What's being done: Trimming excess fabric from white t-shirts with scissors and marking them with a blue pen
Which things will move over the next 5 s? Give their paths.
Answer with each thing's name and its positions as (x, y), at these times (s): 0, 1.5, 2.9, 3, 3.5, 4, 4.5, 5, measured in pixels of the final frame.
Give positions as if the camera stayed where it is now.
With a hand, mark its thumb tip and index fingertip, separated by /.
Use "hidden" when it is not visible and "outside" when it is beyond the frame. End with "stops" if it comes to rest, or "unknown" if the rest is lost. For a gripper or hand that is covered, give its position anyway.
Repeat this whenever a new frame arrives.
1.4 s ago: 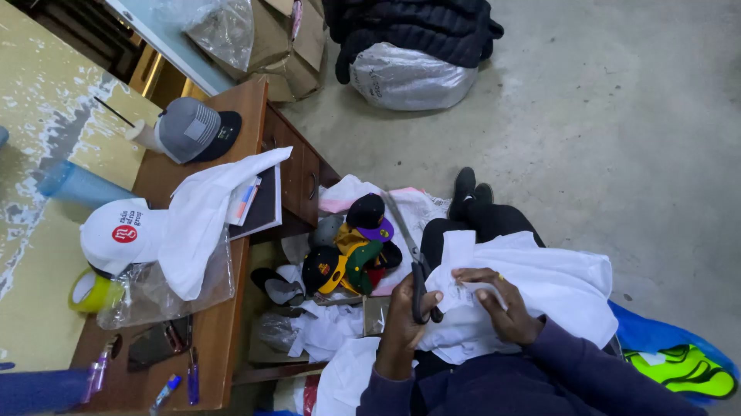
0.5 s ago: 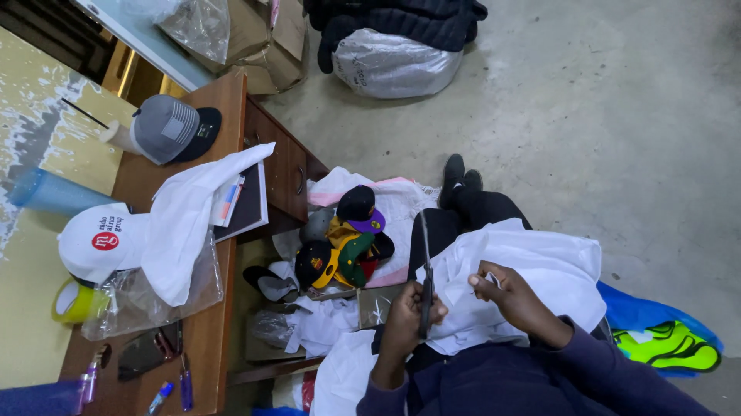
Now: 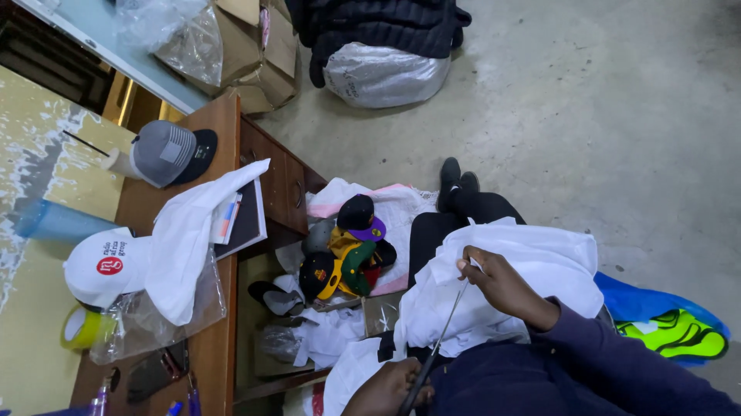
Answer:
large black-handled scissors: (435, 350) (431, 316) (429, 214) (440, 218) (419, 224) (434, 253) (435, 244) (439, 288)
white t-shirt with green and navy logo: (509, 281) (486, 280) (481, 285) (482, 283) (491, 284) (509, 281) stops
white backing fabric scrap: hidden hidden hidden hidden hidden (476, 276) (476, 268) (464, 261)
left hand: (431, 394)/(420, 391) (431, 363)/(419, 356) (438, 258)/(431, 241) (441, 258)/(433, 242) (437, 264)/(426, 249) (456, 292)/(450, 277) (437, 279)/(420, 269) (454, 323)/(456, 327)
right hand: (459, 263)/(461, 273) (440, 296)/(444, 299) (482, 229)/(470, 223) (475, 253)/(458, 232) (485, 297)/(488, 286) (479, 296)/(480, 282) (471, 283)/(470, 298) (474, 282)/(466, 268)

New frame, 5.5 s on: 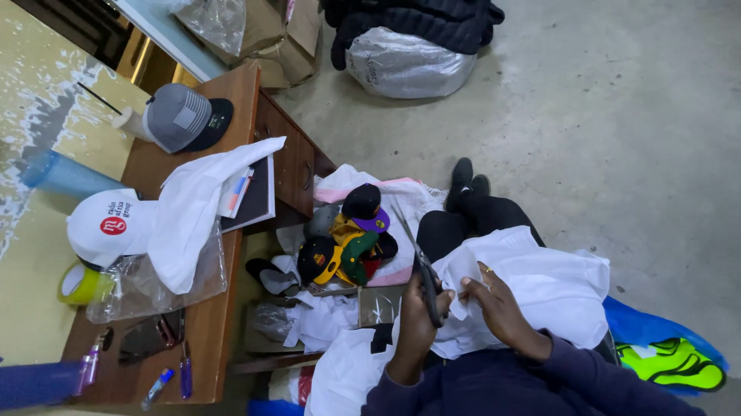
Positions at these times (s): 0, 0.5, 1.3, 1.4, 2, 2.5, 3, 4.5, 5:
large black-handled scissors: (420, 259) (431, 270) (444, 315) (445, 316) (434, 288) (424, 284) (458, 213) (215, 307) (210, 304)
white t-shirt with green and navy logo: (521, 289) (526, 283) (518, 276) (518, 276) (504, 274) (511, 275) (506, 276) (478, 280) (478, 280)
white backing fabric scrap: (461, 275) (479, 288) (475, 236) (476, 237) (465, 259) (457, 285) (515, 261) (506, 264) (499, 275)
left hand: (451, 294)/(441, 283) (451, 301)/(438, 292) (441, 365)/(434, 363) (442, 367)/(432, 366) (444, 339)/(432, 327) (439, 325)/(433, 319) (480, 265)/(468, 232) (252, 330)/(248, 339) (228, 320)/(218, 335)
right hand: (469, 283)/(459, 277) (485, 272)/(479, 275) (483, 243)/(476, 247) (485, 244)/(475, 244) (465, 290)/(453, 265) (461, 279)/(449, 278) (520, 254)/(487, 237) (493, 260)/(491, 269) (508, 232)/(474, 285)

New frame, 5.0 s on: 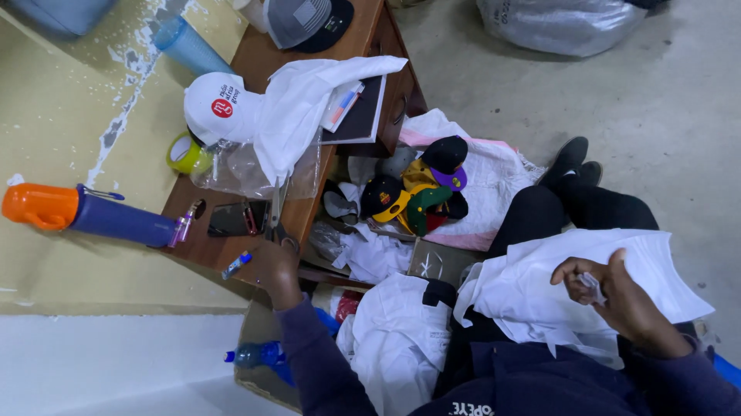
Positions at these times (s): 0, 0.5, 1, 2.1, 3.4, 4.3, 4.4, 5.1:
white t-shirt with green and navy logo: (573, 289) (573, 289) (573, 289) (587, 283) (612, 292) (580, 299) (578, 300) (604, 290)
purple thread snips: (261, 268) (261, 268) (261, 268) (261, 268) (261, 268) (256, 254) (257, 255) (603, 285)
white backing fabric scrap: (591, 285) (519, 254) (430, 242) hidden hidden hidden hidden hidden
left hand: (284, 240)/(272, 251) (499, 284)/(505, 250) (429, 243)/(431, 235) (586, 281)/(584, 268) (579, 305)/(593, 278) (260, 260)/(256, 259) (261, 263)/(256, 257) (515, 277)/(543, 263)
right hand: (624, 243)/(552, 286) (531, 253)/(514, 233) (550, 265)/(538, 242) (641, 327)/(654, 342) (647, 302)/(638, 277) unknown

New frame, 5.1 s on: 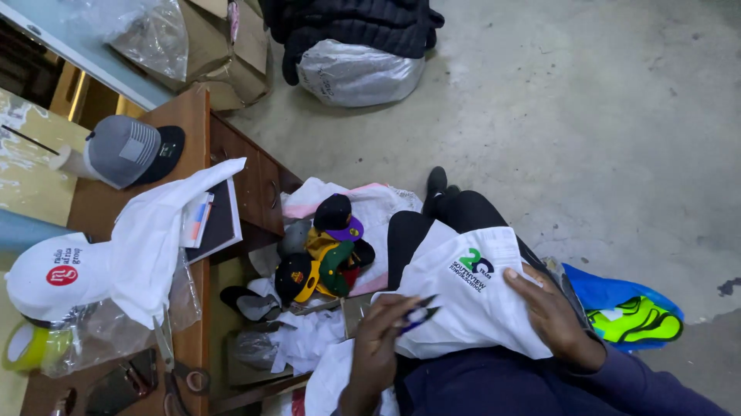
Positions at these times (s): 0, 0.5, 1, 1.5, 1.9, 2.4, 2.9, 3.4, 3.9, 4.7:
white t-shirt with green and navy logo: (469, 295) (473, 301) (470, 309) (473, 309) (472, 307) (473, 312) (473, 311) (473, 312) (471, 311) (468, 306)
purple thread snips: (417, 317) (462, 307) (454, 302) (452, 301) (457, 311) (456, 305) (450, 307) (457, 305) (457, 301) (455, 307)
left hand: (394, 320)/(410, 297) (463, 319)/(452, 285) (458, 317)/(447, 289) (456, 317)/(447, 289) (460, 322)/(450, 292) (449, 322)/(448, 290) (450, 324)/(447, 292) (455, 321)/(448, 291) (455, 319)/(451, 292) (456, 322)/(455, 293)
right hand: (527, 310)/(507, 276) (524, 314)/(514, 286) (519, 323)/(509, 295) (520, 310)/(506, 294) (519, 320)/(509, 293) (517, 328)/(506, 298) (525, 328)/(508, 298) (512, 327)/(504, 297) (511, 326)/(502, 296) (512, 314)/(505, 291)

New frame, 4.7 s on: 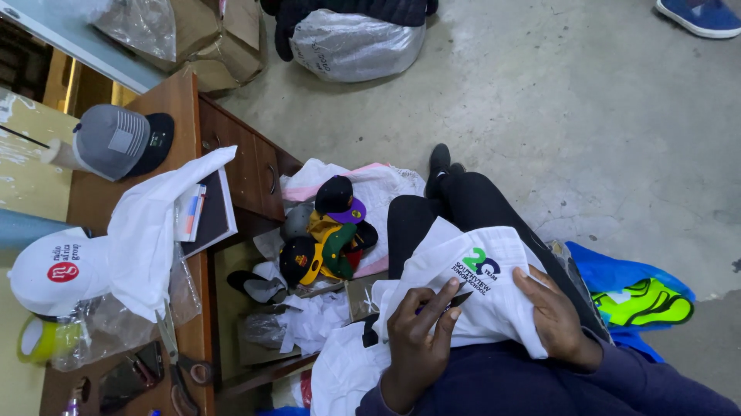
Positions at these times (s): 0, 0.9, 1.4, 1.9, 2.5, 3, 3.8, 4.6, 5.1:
purple thread snips: (452, 302) (457, 295) (455, 294) (470, 302) (467, 301) stops
left hand: (457, 310)/(456, 280) (460, 306)/(456, 280) (458, 302)/(454, 280) (471, 313)/(467, 283) stops
right hand: (518, 298)/(511, 274) (514, 304)/(508, 277) (514, 306)/(509, 277) stops

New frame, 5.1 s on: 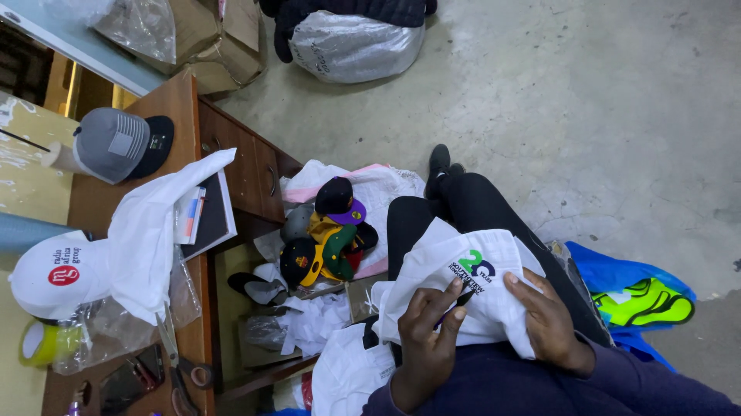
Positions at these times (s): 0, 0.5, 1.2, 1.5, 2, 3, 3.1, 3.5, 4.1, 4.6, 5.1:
purple thread snips: (459, 299) (461, 297) (461, 289) (461, 290) (462, 298) (461, 304) (462, 293) (437, 285) (434, 286) (439, 287) (439, 294)
left hand: (463, 309)/(461, 280) (464, 308)/(461, 280) (464, 302)/(458, 278) (465, 301)/(458, 279) (465, 313)/(461, 283) (465, 312)/(456, 282) (460, 309)/(457, 281) (452, 303)/(460, 281) (449, 301)/(452, 280) (458, 298)/(457, 281) (450, 303)/(447, 278)
right hand: (510, 309)/(506, 279) (512, 309)/(506, 279) (509, 311)/(506, 282) (506, 310)/(506, 282) (514, 305)/(512, 274) (511, 296)/(504, 271) (505, 287)/(486, 277) (500, 282)/(485, 275) (490, 285)/(474, 278) (502, 307)/(486, 286) (504, 307)/(488, 285)

